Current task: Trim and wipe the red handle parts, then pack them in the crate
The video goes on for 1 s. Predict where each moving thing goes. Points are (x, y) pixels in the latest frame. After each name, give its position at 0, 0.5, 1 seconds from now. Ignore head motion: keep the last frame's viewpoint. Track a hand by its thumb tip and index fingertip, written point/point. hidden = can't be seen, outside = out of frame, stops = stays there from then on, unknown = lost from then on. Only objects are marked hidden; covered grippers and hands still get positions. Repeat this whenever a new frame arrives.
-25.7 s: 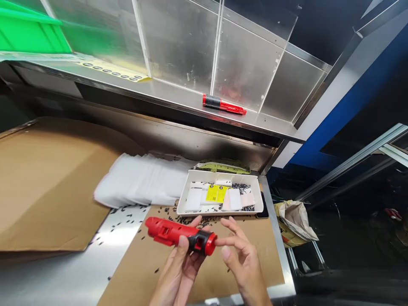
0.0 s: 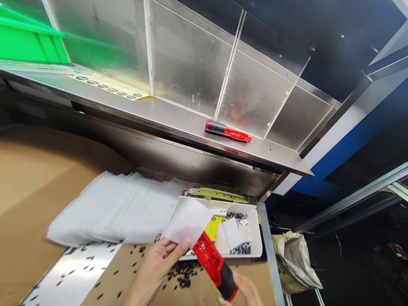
red and black handle part: hidden (203, 262) (172, 286)
white foam sleeve: (186, 222) (190, 244) (164, 279)
left hand: (192, 239)/(192, 235) (193, 270)/(198, 251) (184, 288)/(196, 268)

